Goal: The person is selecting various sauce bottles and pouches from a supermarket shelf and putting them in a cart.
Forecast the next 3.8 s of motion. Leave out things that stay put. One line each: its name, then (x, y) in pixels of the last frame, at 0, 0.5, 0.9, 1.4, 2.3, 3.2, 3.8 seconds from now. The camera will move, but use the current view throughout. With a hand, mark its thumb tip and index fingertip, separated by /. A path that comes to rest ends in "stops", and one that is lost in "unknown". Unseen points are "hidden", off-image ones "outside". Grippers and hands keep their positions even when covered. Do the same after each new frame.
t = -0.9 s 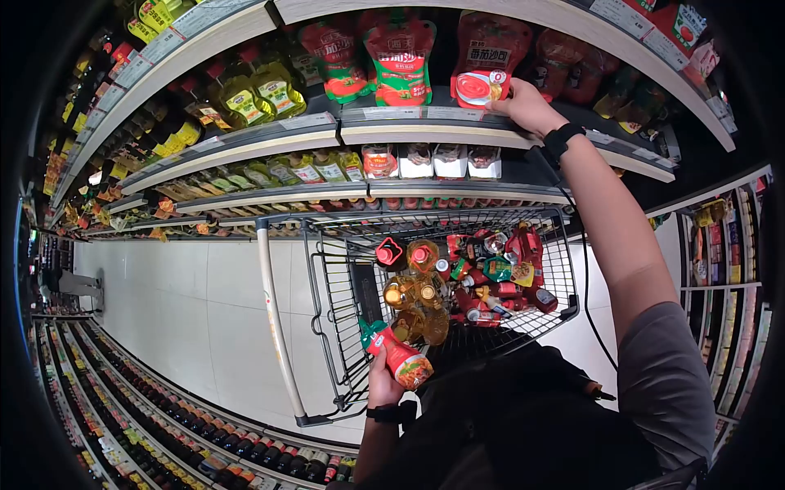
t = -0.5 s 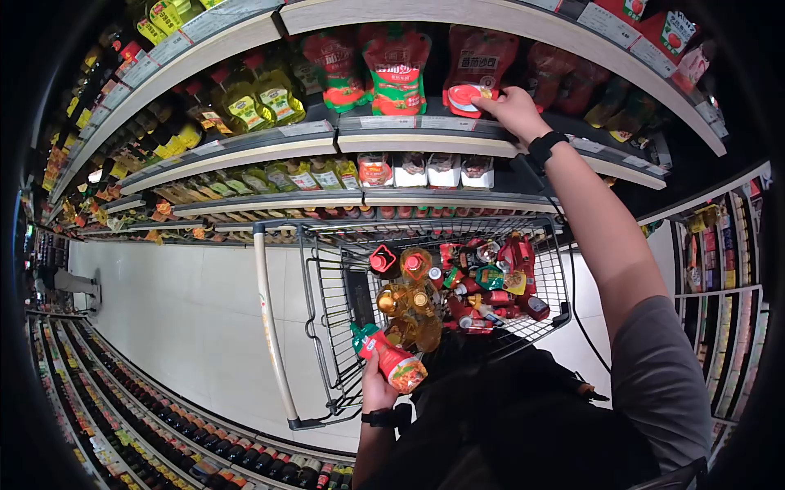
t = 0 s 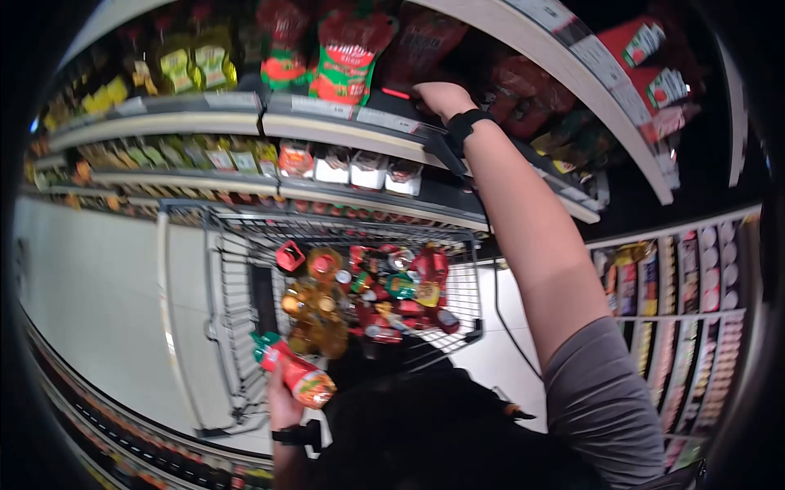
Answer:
red sauce pouch with green top: (296, 370) (314, 375) (332, 373) (443, 341) (535, 375) (496, 413) (399, 392)
wire shopping cart: (329, 306) (329, 306) (329, 306) (375, 322) (379, 308) (358, 305) (349, 308)
left hand: (286, 367)/(297, 358) (293, 369)/(305, 359) (312, 372)/(320, 358) (435, 338)/(438, 326) (536, 389)/(532, 359) (496, 424)/(492, 399) (402, 402)/(393, 379)
right hand: (408, 91)/(414, 103) (407, 81)/(411, 82) (468, 147)/(472, 142) (505, 361)/(504, 339) (503, 366)/(505, 337) (493, 365)/(496, 342) (561, 237)/(559, 230)

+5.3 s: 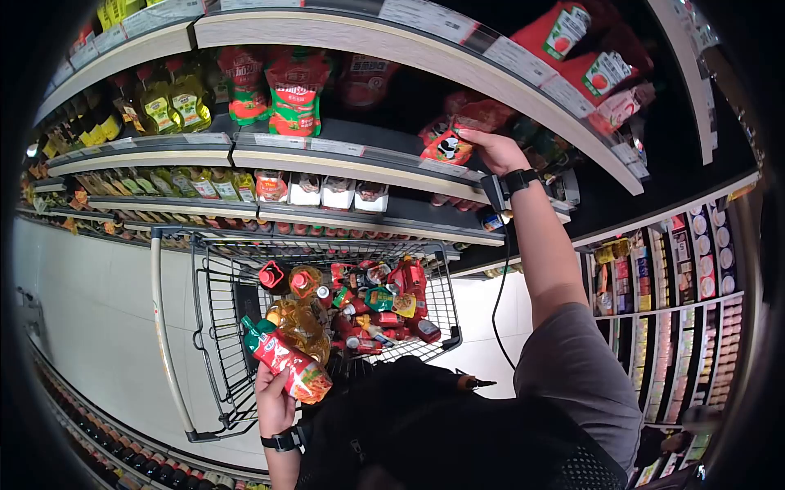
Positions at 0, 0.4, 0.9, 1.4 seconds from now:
red sauce pouch with green top: (287, 360) (320, 389) (367, 414) (465, 420)
red sauce pouch with panda picture: (450, 135) (494, 148) stops
left hand: (287, 369)/(279, 347) (318, 396)/(310, 375) (368, 422)/(355, 399) (472, 428)/(458, 396)
right hand: (463, 130)/(457, 123) (508, 143)/(501, 140) (541, 215)/(552, 189) (480, 374)/(478, 377)

